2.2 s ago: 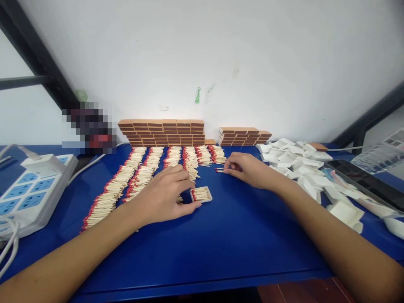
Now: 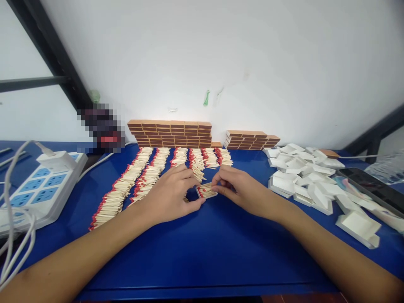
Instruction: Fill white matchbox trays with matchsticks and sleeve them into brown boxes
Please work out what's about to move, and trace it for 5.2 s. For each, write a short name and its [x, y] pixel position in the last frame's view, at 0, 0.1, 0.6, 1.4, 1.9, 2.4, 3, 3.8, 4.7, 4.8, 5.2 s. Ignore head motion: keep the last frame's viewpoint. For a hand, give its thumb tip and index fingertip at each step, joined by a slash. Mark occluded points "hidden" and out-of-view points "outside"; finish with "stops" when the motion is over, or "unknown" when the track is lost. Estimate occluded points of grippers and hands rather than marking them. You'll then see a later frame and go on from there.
small bunch of matchsticks: hidden hidden hidden [224, 169] [225, 169] [226, 171] [211, 185] hidden hidden hidden hidden
small bunch of matchsticks: hidden hidden hidden hidden hidden hidden hidden [224, 166] [207, 185] [208, 188] hidden
right hand: [214, 187]/[215, 190] [212, 190]/[214, 192] [229, 168]/[227, 168] [228, 168]/[230, 171] [229, 168]/[231, 171] [230, 170]/[233, 172] [218, 180]/[221, 185] [231, 167]/[231, 169] [216, 184]/[215, 188] [217, 184]/[215, 187] [225, 169]/[224, 168]

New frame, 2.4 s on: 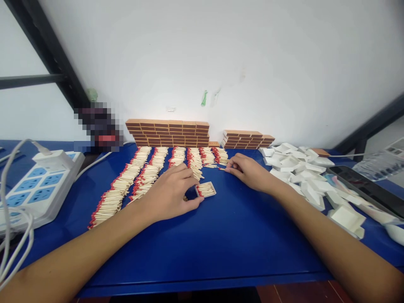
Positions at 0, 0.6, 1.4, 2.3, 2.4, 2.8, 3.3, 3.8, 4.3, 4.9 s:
small bunch of matchsticks: [223, 169] [208, 183] hidden hidden hidden hidden hidden hidden hidden hidden
small bunch of matchsticks: hidden hidden [222, 164] [205, 183] [206, 186] hidden hidden hidden hidden hidden
right hand: [227, 168]/[229, 171] [216, 178]/[218, 183] [228, 166]/[228, 167] [214, 182]/[213, 186] [214, 182]/[213, 185] [223, 167]/[221, 166] [228, 164]/[229, 166] [227, 166]/[229, 169] stops

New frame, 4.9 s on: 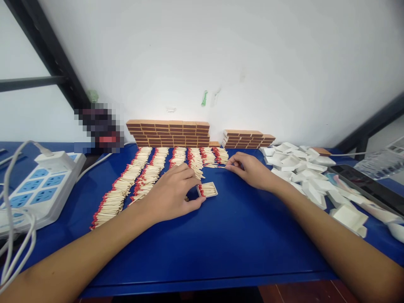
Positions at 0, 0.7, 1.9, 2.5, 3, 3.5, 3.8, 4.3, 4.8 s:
small bunch of matchsticks: hidden hidden [225, 167] [225, 170] [224, 172] [219, 177] [207, 187] hidden hidden
right hand: [226, 166]/[229, 170] [223, 167]/[223, 167] [230, 167]/[232, 170] [227, 171]/[231, 174] [226, 171]/[230, 175] [220, 176]/[224, 181] [211, 185]/[214, 189] [227, 180]/[227, 181] [233, 190]/[236, 190]

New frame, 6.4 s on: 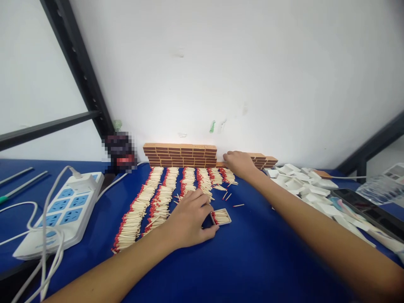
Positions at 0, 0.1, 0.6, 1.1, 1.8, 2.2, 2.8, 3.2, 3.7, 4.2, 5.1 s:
white tray filled with matches: [221, 217] [221, 216] [220, 216] [220, 217] [208, 184] [208, 185] [209, 186] stops
brown matchbox sleeve: [222, 164] [222, 164] [221, 165] [221, 163] [224, 179] [222, 179] [221, 180] [222, 179] [220, 176] [222, 176] [223, 177]
left hand: [218, 227]/[213, 216] [217, 226]/[212, 216] [218, 226]/[212, 216] [217, 226]/[212, 216] [206, 193]/[200, 186] [206, 193]/[201, 186] [207, 195]/[204, 186] [208, 196]/[205, 185] [208, 193]/[203, 183] [208, 193]/[202, 182] [210, 196]/[206, 182]
right hand: [226, 162]/[227, 162] [224, 161]/[224, 162] [226, 162]/[223, 162] [223, 160]/[223, 161] [232, 178]/[233, 178] [228, 180]/[228, 180] [227, 181]/[227, 179] [227, 181]/[225, 173] [228, 178]/[226, 171] [227, 180]/[228, 174] [228, 182]/[226, 168]

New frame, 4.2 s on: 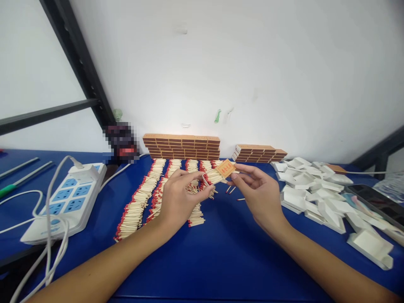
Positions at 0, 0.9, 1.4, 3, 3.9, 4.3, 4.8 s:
white tray filled with matches: [213, 177] [215, 177] [211, 180] [210, 190] hidden hidden hidden
brown matchbox sleeve: [226, 168] [227, 169] [224, 178] [216, 186] [295, 148] [285, 151] [282, 154]
left hand: [210, 186]/[204, 174] [213, 188]/[209, 175] [213, 182]/[207, 176] [220, 182]/[220, 170] [213, 184]/[215, 180] [220, 204]/[223, 192] [218, 210]/[228, 199]
right hand: [232, 173]/[233, 167] [233, 174]/[231, 160] [223, 177]/[221, 172] [220, 196]/[216, 166] [285, 147]/[293, 143] [277, 156]/[286, 150] [275, 156]/[279, 156]

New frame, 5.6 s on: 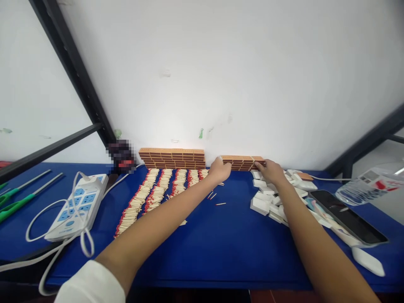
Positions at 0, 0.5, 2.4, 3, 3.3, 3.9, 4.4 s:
empty white tray: [260, 205] [260, 205] hidden [209, 211] [206, 215] [202, 214] [201, 213]
single matchstick: [221, 204] [221, 204] [221, 204] [221, 204] [221, 204] [221, 206] [213, 199]
left hand: [234, 160]/[229, 159] [231, 167]/[224, 157] [187, 194]/[188, 195] [200, 211]/[200, 205] [203, 223]/[204, 207] [202, 222]/[204, 209] [200, 219]/[196, 211]
right hand: [255, 162]/[260, 165] [265, 155]/[268, 152] unknown

